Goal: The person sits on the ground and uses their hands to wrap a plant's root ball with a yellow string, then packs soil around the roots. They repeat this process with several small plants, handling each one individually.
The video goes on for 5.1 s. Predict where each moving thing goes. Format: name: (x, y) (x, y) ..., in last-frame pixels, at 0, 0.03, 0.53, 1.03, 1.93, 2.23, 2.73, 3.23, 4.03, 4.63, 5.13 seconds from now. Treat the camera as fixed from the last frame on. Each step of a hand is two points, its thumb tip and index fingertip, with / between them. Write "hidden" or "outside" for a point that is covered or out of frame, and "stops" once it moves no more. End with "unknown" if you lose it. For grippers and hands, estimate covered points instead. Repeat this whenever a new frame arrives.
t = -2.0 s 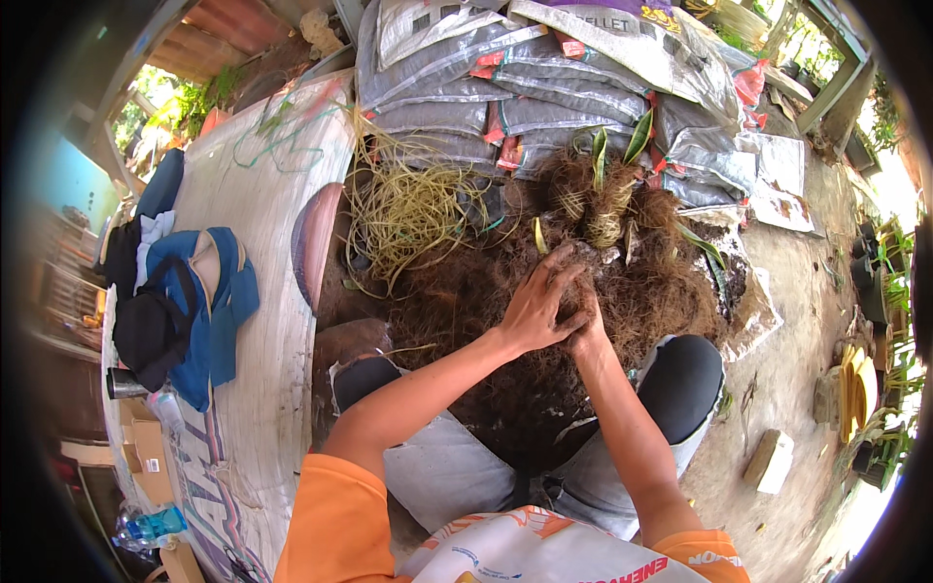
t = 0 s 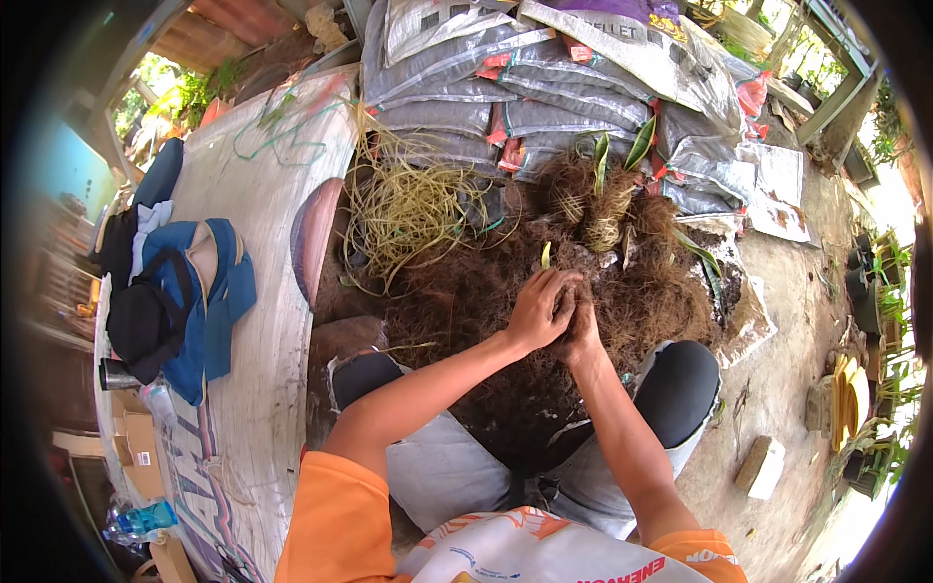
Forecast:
snake plant with soil root ball: (569, 297) (566, 296) (564, 295) (564, 307) (566, 288) (548, 287) (548, 281) (560, 281) stops
left hand: (569, 297)/(576, 277) (568, 295)/(574, 274) (571, 304)/(578, 276) (575, 321)/(572, 295) (531, 245)/(541, 256) (536, 271)/(544, 270) (537, 256)/(553, 260) (575, 292)/(569, 250) (550, 262)/(550, 262) (550, 259)/(544, 260) (572, 296)/(575, 277)
right hand: (577, 301)/(562, 287) (576, 293)/(559, 280) (574, 287)/(552, 279) (572, 289)/(554, 280) (582, 273)/(565, 271) (553, 279)/(554, 268) (575, 270)/(568, 259) (578, 277)/(562, 262) (558, 276)/(561, 263) (582, 270)/(560, 260) (584, 272)/(560, 257)

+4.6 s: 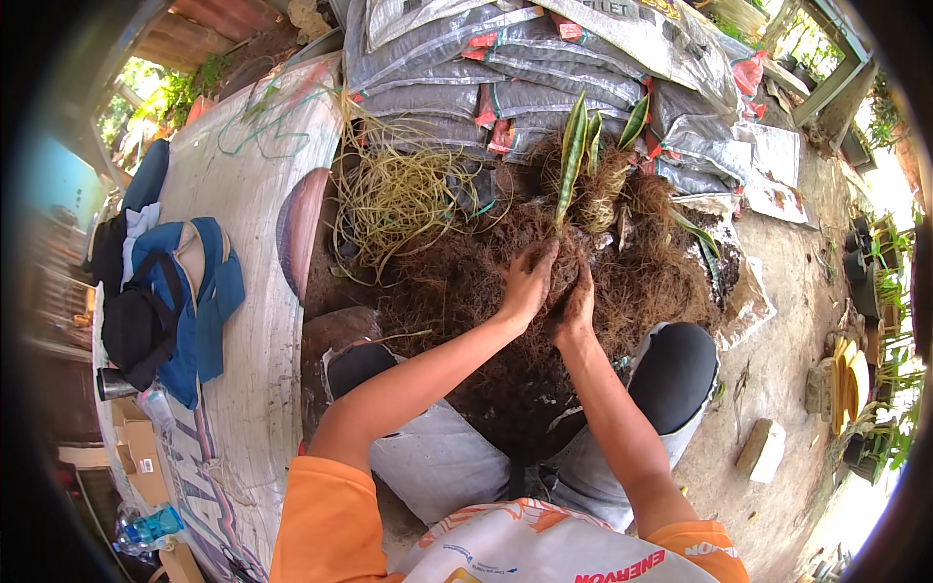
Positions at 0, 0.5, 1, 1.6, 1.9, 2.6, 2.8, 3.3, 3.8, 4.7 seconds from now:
snake plant with soil root ball: (558, 268) (556, 270) (554, 282) (544, 268) (539, 269) (471, 204) (476, 205) (484, 215) (482, 212) (490, 222)
left hand: (548, 242)/(542, 243) (571, 281)/(575, 260) (566, 291)/(566, 270) (532, 243)/(550, 246) (534, 244)/(550, 249) (455, 181)/(480, 176) (459, 184)/(483, 179) (466, 190)/(492, 191) (464, 189)/(489, 189) (476, 194)/(501, 195)
right hand: (582, 253)/(559, 243) (584, 255)/(558, 240) (574, 268)/(556, 261) (560, 258)/(560, 249) (557, 254)/(558, 232) (501, 329)/(528, 309) (495, 348)/(516, 320) (523, 344)/(523, 320) (531, 330)/(537, 311) (546, 305)/(566, 278)

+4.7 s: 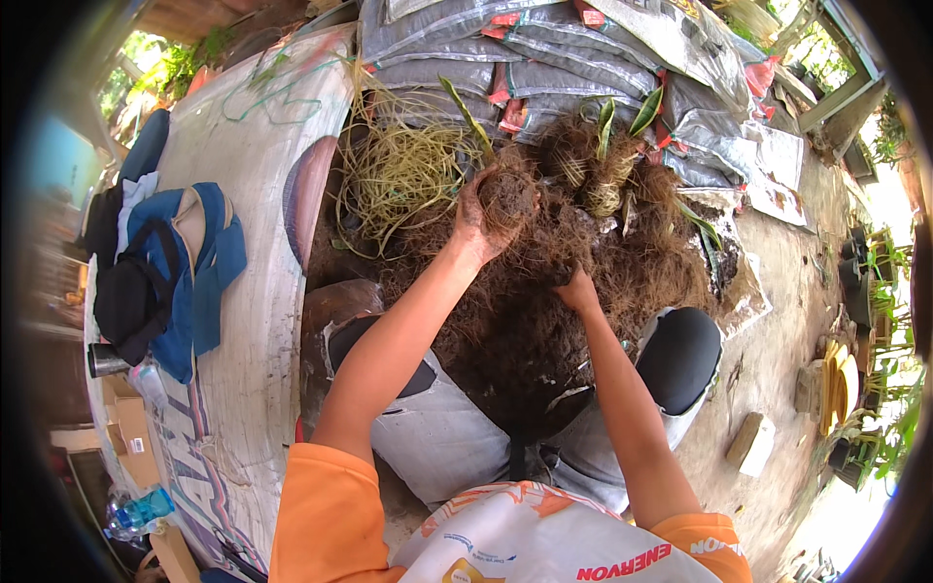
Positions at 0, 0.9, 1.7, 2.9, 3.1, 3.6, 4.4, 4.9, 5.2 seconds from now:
snake plant with soil root ball: (504, 195) (509, 198) (511, 195) (513, 197) (513, 197) (523, 206) (549, 234) (550, 247) (549, 251)
handful of brown fibrous soil: hidden hidden hidden (562, 279) (594, 252) (614, 246) (592, 223) hidden hidden
left hand: (492, 167)/(517, 170) (496, 166)/(524, 168) (498, 164)/(523, 165) (500, 166)/(524, 166) (500, 166)/(524, 164) (512, 176)/(537, 179) (543, 206)/(568, 202) (547, 211)/(570, 218) (542, 220)/(558, 230)
right hand: (549, 285)/(570, 259) (538, 288)/(564, 264) (525, 307)/(557, 274) (553, 282)/(556, 262) (580, 242)/(577, 224) (630, 209)/(608, 204) (584, 224)/(594, 201) (562, 233)/(572, 212) (556, 240)/(556, 228)

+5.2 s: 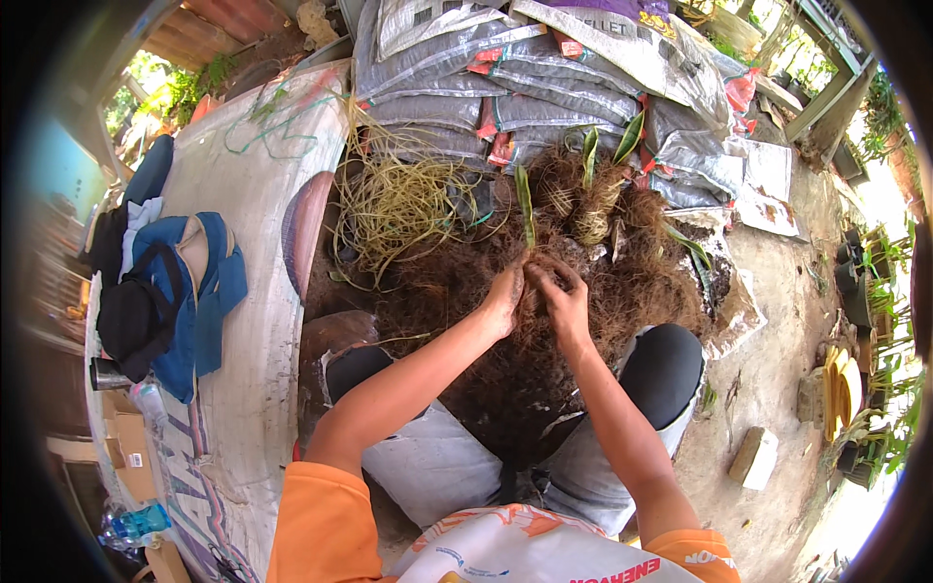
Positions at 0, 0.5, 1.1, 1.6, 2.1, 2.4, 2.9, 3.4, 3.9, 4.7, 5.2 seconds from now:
snake plant with soil root ball: (534, 280) (546, 277) (556, 285) (557, 289) (555, 298) (558, 293) (557, 293) (551, 288) (564, 266) (551, 273) (549, 280)
left hand: (526, 250)/(543, 259) (565, 279)/(566, 253) (565, 293)/(572, 262) (570, 294)/(574, 258) (569, 307)/(564, 289) (570, 305)/(570, 286) (559, 295)/(560, 281) (558, 290)/(556, 277) (538, 237)/(549, 246) (544, 250)/(534, 247) (571, 288)/(557, 246)
right hand: (539, 269)/(540, 257) (572, 261)/(551, 250) (577, 269)/(560, 262) (573, 270)/(555, 263) (569, 276)/(548, 275) (579, 269)/(557, 268) (572, 271)/(551, 272) (568, 267)/(545, 269) (551, 266)/(571, 245) (568, 257)/(553, 243) (562, 265)/(547, 250)

